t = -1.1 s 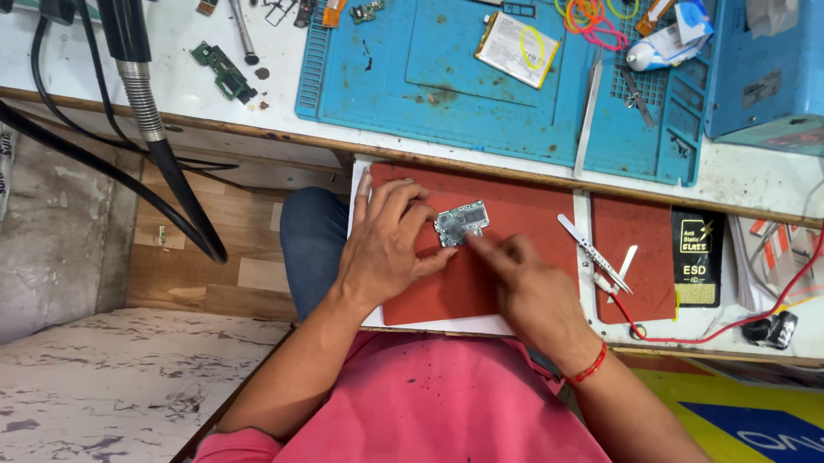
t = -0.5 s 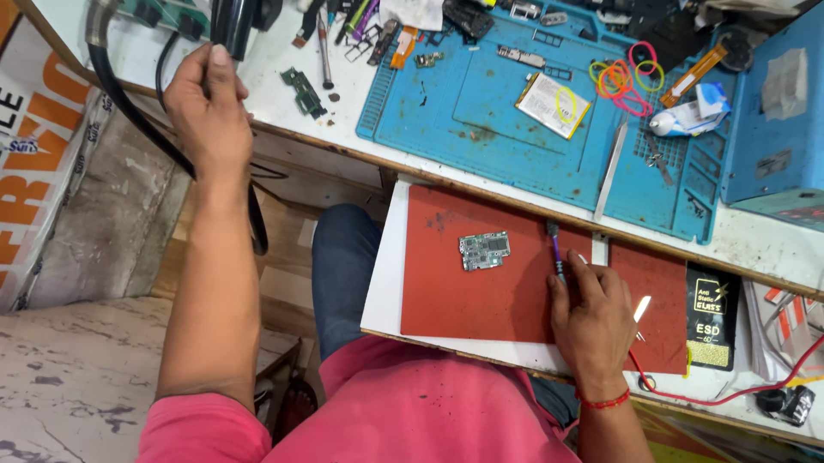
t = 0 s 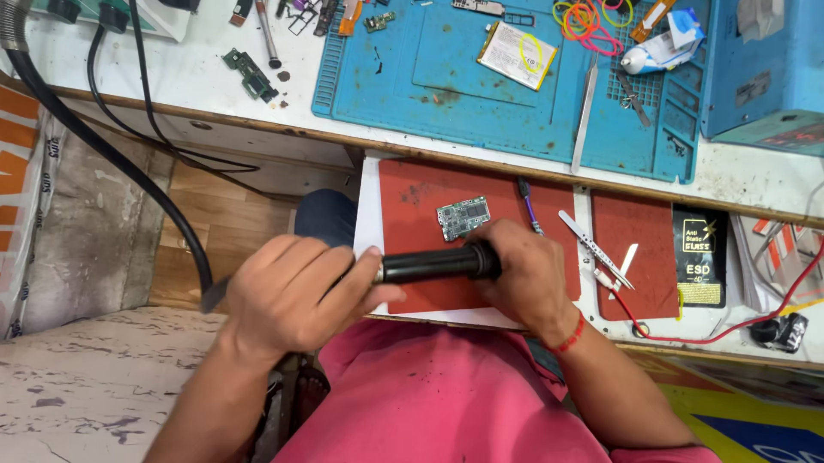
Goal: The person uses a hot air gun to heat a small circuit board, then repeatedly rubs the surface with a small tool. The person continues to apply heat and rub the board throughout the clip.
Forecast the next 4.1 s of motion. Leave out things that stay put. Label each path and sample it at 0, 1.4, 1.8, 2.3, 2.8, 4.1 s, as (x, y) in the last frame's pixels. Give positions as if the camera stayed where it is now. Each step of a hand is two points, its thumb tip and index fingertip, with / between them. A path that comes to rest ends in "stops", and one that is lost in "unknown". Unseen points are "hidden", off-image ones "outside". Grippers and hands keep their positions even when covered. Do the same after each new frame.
black hot air gun: (406, 268) (373, 274) (372, 268) (372, 268) (361, 258) (376, 271)
left hand: (385, 289)/(357, 265) (404, 261)/(401, 242) (402, 268)/(401, 249) (393, 258)/(393, 240) (384, 244)/(384, 229) (392, 259)/(390, 244)
right hand: (476, 259)/(471, 234) (501, 254)/(504, 201) (492, 248)/(492, 196) (483, 232)/(479, 197) (484, 231)/(481, 197) (489, 236)/(478, 205)

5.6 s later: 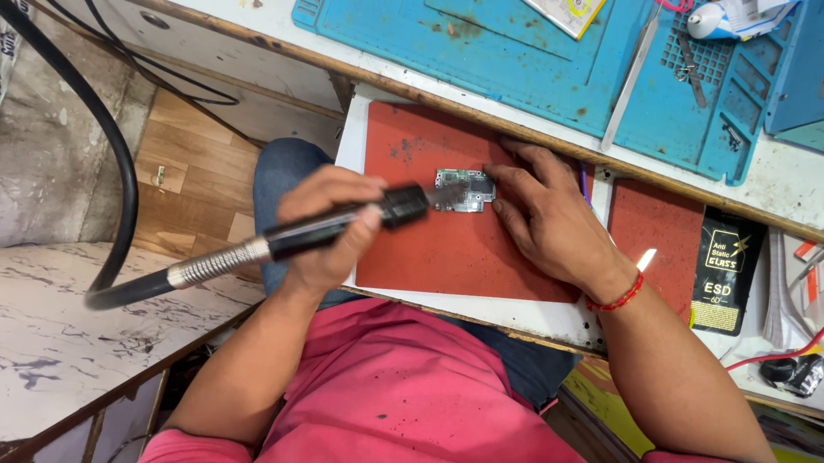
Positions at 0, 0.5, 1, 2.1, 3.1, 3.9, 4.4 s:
black hot air gun: (345, 223) (320, 203) (345, 225) (344, 220) (356, 242) outside outside
small green circuit board: (463, 190) (470, 189) (468, 191) (469, 192) (474, 192) (491, 203) (491, 203)
left hand: (377, 211)/(374, 194) (338, 185)/(346, 178) (375, 220)/(376, 203) (375, 211)/(372, 196) (386, 238)/(382, 217) outside outside
right hand: (499, 205)/(491, 165) (476, 219)/(483, 165) (490, 221)/(486, 169) (501, 208)/(497, 169) (491, 223)/(493, 169) (504, 245)/(555, 197) (510, 258)/(521, 227)

